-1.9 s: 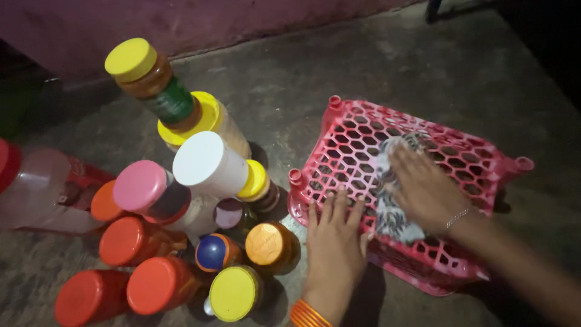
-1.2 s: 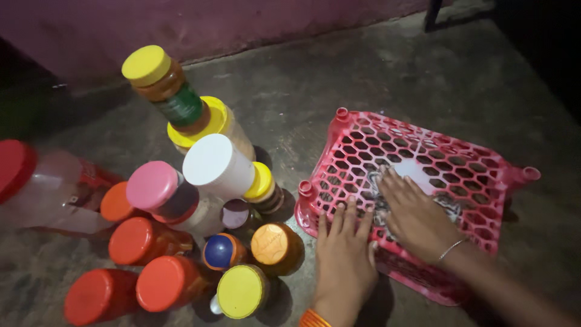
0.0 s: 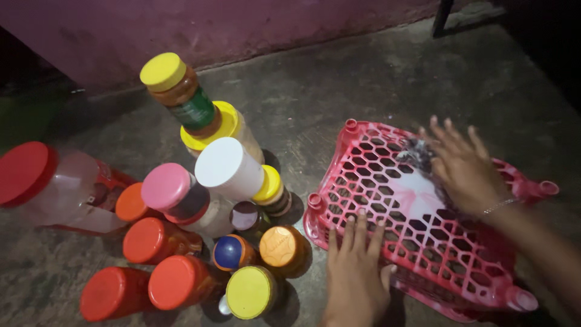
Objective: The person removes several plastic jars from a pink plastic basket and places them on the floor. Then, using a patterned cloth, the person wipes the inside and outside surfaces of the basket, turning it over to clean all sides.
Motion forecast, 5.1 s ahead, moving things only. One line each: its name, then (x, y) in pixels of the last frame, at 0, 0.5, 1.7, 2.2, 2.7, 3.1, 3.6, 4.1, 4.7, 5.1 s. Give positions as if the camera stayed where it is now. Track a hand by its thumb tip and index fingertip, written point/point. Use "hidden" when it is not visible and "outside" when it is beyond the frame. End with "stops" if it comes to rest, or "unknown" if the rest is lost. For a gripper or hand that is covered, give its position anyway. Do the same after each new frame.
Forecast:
black and white patterned cloth: (427, 165) (399, 198) (383, 139) (401, 205) (371, 213) (418, 250) (431, 226) (422, 217) (369, 268) (329, 272)
left hand: (393, 268)/(377, 220) (404, 229)/(380, 189) (382, 152)/(385, 132) (379, 231)/(386, 205) (357, 256)/(366, 229) (394, 281)/(412, 256) (428, 267)/(444, 241) (421, 252)/(430, 230) (341, 295)/(349, 277) (317, 286)/(319, 282)
right hand: (430, 162)/(416, 132) (446, 245)/(448, 199) (435, 258)/(454, 201) (439, 261)/(458, 204) (432, 261)/(453, 207) (439, 253)/(452, 208) (527, 222)/(495, 201) (494, 219)/(479, 202) (435, 263)/(438, 238) (407, 297)/(396, 258)

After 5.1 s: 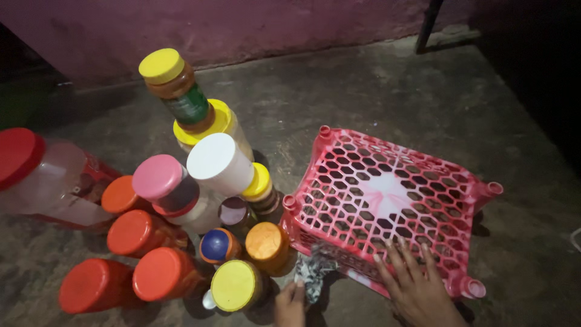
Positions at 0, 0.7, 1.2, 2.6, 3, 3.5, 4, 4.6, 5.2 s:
pink plastic basket: (384, 213) (396, 214) (398, 147) (421, 132) (424, 137) (414, 158) (371, 143) (377, 147) (376, 172)
black and white patterned cloth: (313, 271) (314, 252) (324, 140) (316, 39) (281, 118) (369, 103) (391, 152) (424, 169) (345, 140)
left hand: (302, 284)/(303, 281) (308, 255)/(316, 243) (311, 108)/(337, 102) (332, 53)/(336, 48) (276, 103)/(281, 100) (386, 116)/(386, 116) (405, 205)/(414, 179) (412, 205)/(412, 171) (411, 182)/(406, 172)
right hand: (387, 290)/(377, 252) (419, 252)/(427, 195) (420, 232)/(457, 188) (364, 70)/(370, 30) outside (459, 85)/(460, 76) (394, 113)/(394, 108) (416, 106)/(404, 116) (409, 125)/(401, 130)

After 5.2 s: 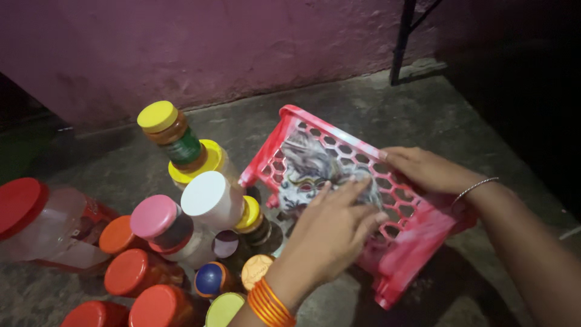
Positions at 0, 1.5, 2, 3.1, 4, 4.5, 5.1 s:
pink plastic basket: (359, 198) (352, 190) (351, 193) (349, 191) (348, 188) (364, 202) (362, 214)
black and white patterned cloth: (320, 174) (400, 217) (334, 161) (408, 274) (401, 220) (271, 170) (324, 172)
left hand: (376, 209)/(374, 200) (408, 249)/(419, 210) (337, 189)/(327, 160) (397, 311)/(422, 278) (420, 257)/(433, 227) (262, 157)/(258, 148) (315, 168)/(297, 158)
right hand: (380, 155)/(375, 159) (380, 154)/(370, 163) (382, 146)/(380, 169) (380, 155)/(379, 158) (387, 152)/(391, 149) (385, 161)/(388, 159) (385, 168)/(403, 177)

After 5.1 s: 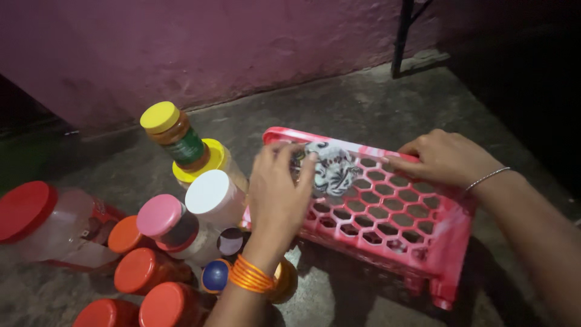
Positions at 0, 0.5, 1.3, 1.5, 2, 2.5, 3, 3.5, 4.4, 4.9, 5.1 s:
pink plastic basket: (365, 211) (360, 208) (356, 204) (359, 204) (362, 201) (365, 200) (371, 207) (360, 216) (431, 261) (412, 225) (366, 179)
black and white patterned cloth: (325, 169) (346, 157) (327, 150) (383, 183) (375, 221) (263, 180) (296, 171) (321, 144) (317, 179) (336, 125) (343, 53)
left hand: (316, 165)/(298, 155) (376, 171)/(357, 148) (348, 161)/(347, 149) (440, 207)/(442, 193) (359, 269)/(379, 256) (288, 190)/(278, 183) (263, 131)/(270, 135) (354, 162)/(351, 151) (311, 183)/(311, 178) (356, 137)/(337, 125) (380, 85)/(343, 50)
right hand: (387, 163)/(405, 173) (389, 159)/(409, 175) (405, 166)/(393, 148) (411, 135)/(417, 173) (399, 139)/(417, 168) (383, 155)/(407, 176) (390, 156)/(402, 169) (385, 194)/(402, 193) (343, 219)/(342, 190) (358, 107)/(362, 130) (376, 41)/(347, 77)

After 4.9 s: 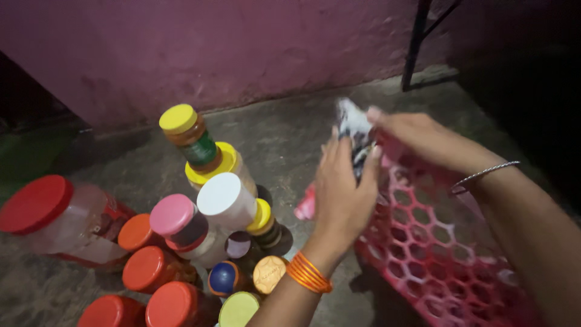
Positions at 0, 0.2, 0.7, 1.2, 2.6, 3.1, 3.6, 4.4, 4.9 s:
pink plastic basket: (427, 236) (383, 188) (421, 144) (381, 196) (378, 184) (382, 181) (396, 202) (390, 187) (397, 193)
black and white patterned cloth: (354, 134) (367, 67) (342, 130) (303, 194) (371, 168) (370, 150) (311, 177) (182, 146) (355, 153)
left hand: (374, 147)/(354, 135) (402, 98)/(367, 64) (330, 145)/(330, 142) (401, 139)/(400, 133) (419, 195)/(424, 161) (366, 181)/(371, 160) (277, 133)/(281, 134) (144, 153)/(161, 129) (369, 187)/(374, 158)
right hand: (375, 118)/(377, 140) (398, 56)/(367, 89) (474, 50)/(465, 92) (461, 97)/(450, 127) (451, 80)/(455, 90) (464, 88)/(462, 99) (414, 126)/(399, 102) (376, 119)/(390, 112) (421, 126)/(421, 127)

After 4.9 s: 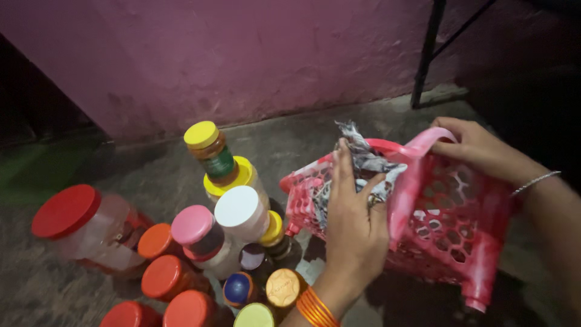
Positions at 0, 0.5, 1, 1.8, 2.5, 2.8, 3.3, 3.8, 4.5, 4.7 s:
pink plastic basket: (404, 211) (399, 211) (392, 203) (341, 194) (388, 222) (387, 234) (379, 232) (376, 240) (439, 238) (421, 221)
black and white patterned cloth: (363, 173) (383, 193) (378, 226) (364, 206) (348, 230) (295, 180) (390, 225) (261, 169) (298, 201) (317, 167)
left hand: (377, 205)/(381, 178) (410, 222)/(420, 188) (404, 310)/(382, 302) (344, 184)/(362, 188) (321, 195)/(322, 210) (327, 187)/(327, 161) (433, 265)/(449, 234) (276, 178)/(264, 160) (286, 195)/(293, 196) (323, 186)/(329, 173)
right hand: (426, 147)/(426, 148) (431, 154)/(418, 152) (455, 169)/(443, 166) (424, 231)/(403, 209) (389, 191)/(392, 207) (386, 184)/(392, 204) (394, 185)/(391, 199) (379, 208)/(380, 209) (369, 182)/(386, 204) (389, 154)/(399, 180)

